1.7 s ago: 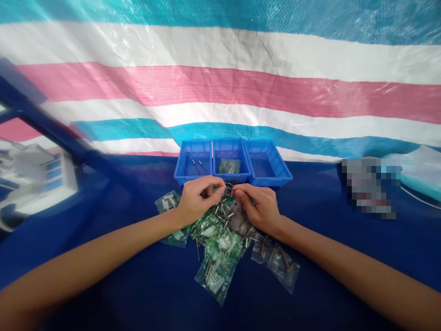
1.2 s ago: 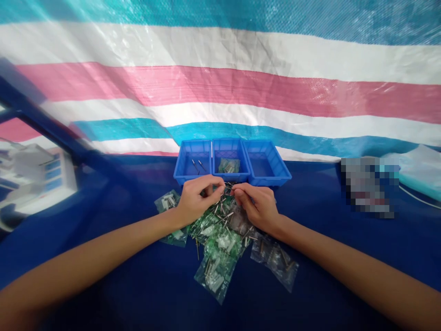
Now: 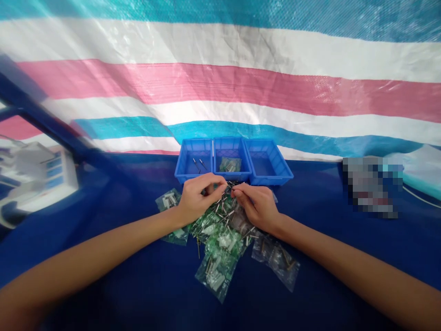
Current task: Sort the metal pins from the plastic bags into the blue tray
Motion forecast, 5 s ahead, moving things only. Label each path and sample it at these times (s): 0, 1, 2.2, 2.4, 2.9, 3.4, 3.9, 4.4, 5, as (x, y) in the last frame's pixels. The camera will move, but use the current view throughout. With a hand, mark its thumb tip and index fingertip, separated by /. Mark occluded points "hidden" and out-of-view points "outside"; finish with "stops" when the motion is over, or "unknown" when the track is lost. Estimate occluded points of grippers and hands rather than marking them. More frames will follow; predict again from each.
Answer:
left hand: (226, 186)/(226, 189) (226, 186)/(227, 187) (227, 187)/(228, 189) (227, 187)/(228, 188) (227, 189)/(226, 189) (224, 188)/(223, 189) (223, 189)/(222, 195) (220, 189)/(221, 191) (216, 184)/(219, 190)
right hand: (236, 193)/(231, 198) (236, 193)/(230, 198) (235, 193)/(230, 197) (235, 194)/(229, 197) (231, 192)/(228, 193) (239, 186)/(229, 183) (238, 188)/(233, 192) stops

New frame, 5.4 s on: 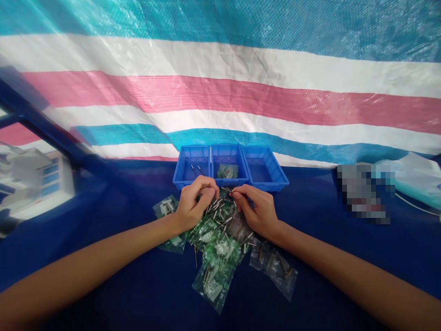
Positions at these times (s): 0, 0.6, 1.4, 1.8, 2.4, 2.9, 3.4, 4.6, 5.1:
left hand: (213, 190)/(217, 193) (221, 193)/(222, 191) (214, 189)/(220, 188) (225, 196)/(225, 187) (229, 200)/(224, 190) (228, 199)/(226, 195) (227, 198)/(228, 194) (228, 199)/(229, 197) (230, 200)/(226, 198)

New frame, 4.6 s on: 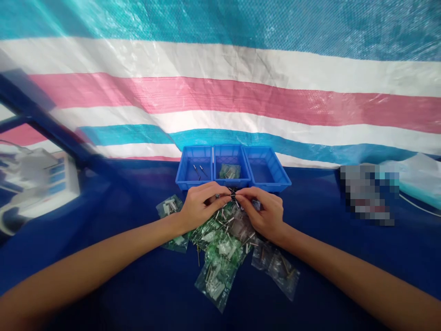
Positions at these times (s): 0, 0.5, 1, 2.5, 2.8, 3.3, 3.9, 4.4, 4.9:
thin metal pin: (232, 195) (233, 195) (230, 197) (204, 175) stops
small green bag of pins: (172, 221) (172, 221) (172, 221) (173, 228) (184, 242) (187, 230) (179, 215) (180, 235) (180, 235)
clear bag of brownish pins: (277, 268) (277, 268) (277, 268) (277, 268) (271, 269) (263, 260) (260, 252) stops
left hand: (231, 198)/(231, 196) (232, 198)/(229, 196) (227, 197)/(230, 195) (183, 235)/(185, 200) (201, 272)/(203, 210) (215, 275)/(215, 209) (221, 255)/(221, 201) (220, 189)/(227, 186) (223, 190)/(229, 182)
right hand: (239, 195)/(236, 196) (239, 196)/(236, 197) (231, 200)/(231, 205) (259, 212)/(249, 203) (252, 269)/(240, 221) (239, 255)/(232, 209) (242, 218)/(233, 197) (231, 200)/(234, 203) (238, 186)/(237, 193)

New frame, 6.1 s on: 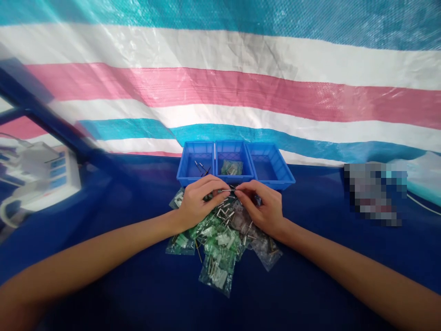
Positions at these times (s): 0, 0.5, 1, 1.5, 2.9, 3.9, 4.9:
left hand: (229, 193)/(230, 190) (229, 195)/(232, 193) (228, 197)/(232, 195) (228, 195)/(230, 194) (216, 190)/(225, 187) (225, 193)/(225, 187) (227, 194)/(227, 193)
right hand: (238, 191)/(235, 192) (238, 194)/(236, 194) (237, 195)/(236, 196) (237, 193)/(236, 195) (237, 194)/(240, 206) (239, 193)/(231, 185) (240, 198)/(236, 201)

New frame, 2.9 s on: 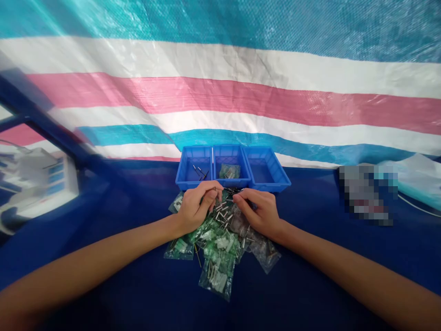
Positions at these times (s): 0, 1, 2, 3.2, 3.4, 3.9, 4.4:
left hand: (215, 193)/(224, 190) (224, 196)/(224, 190) stops
right hand: (235, 197)/(238, 208) (237, 196)/(229, 188) (238, 200)/(235, 203) (238, 198)/(232, 197) (238, 199)/(231, 197) (235, 201)/(227, 199) (236, 203)/(227, 201)

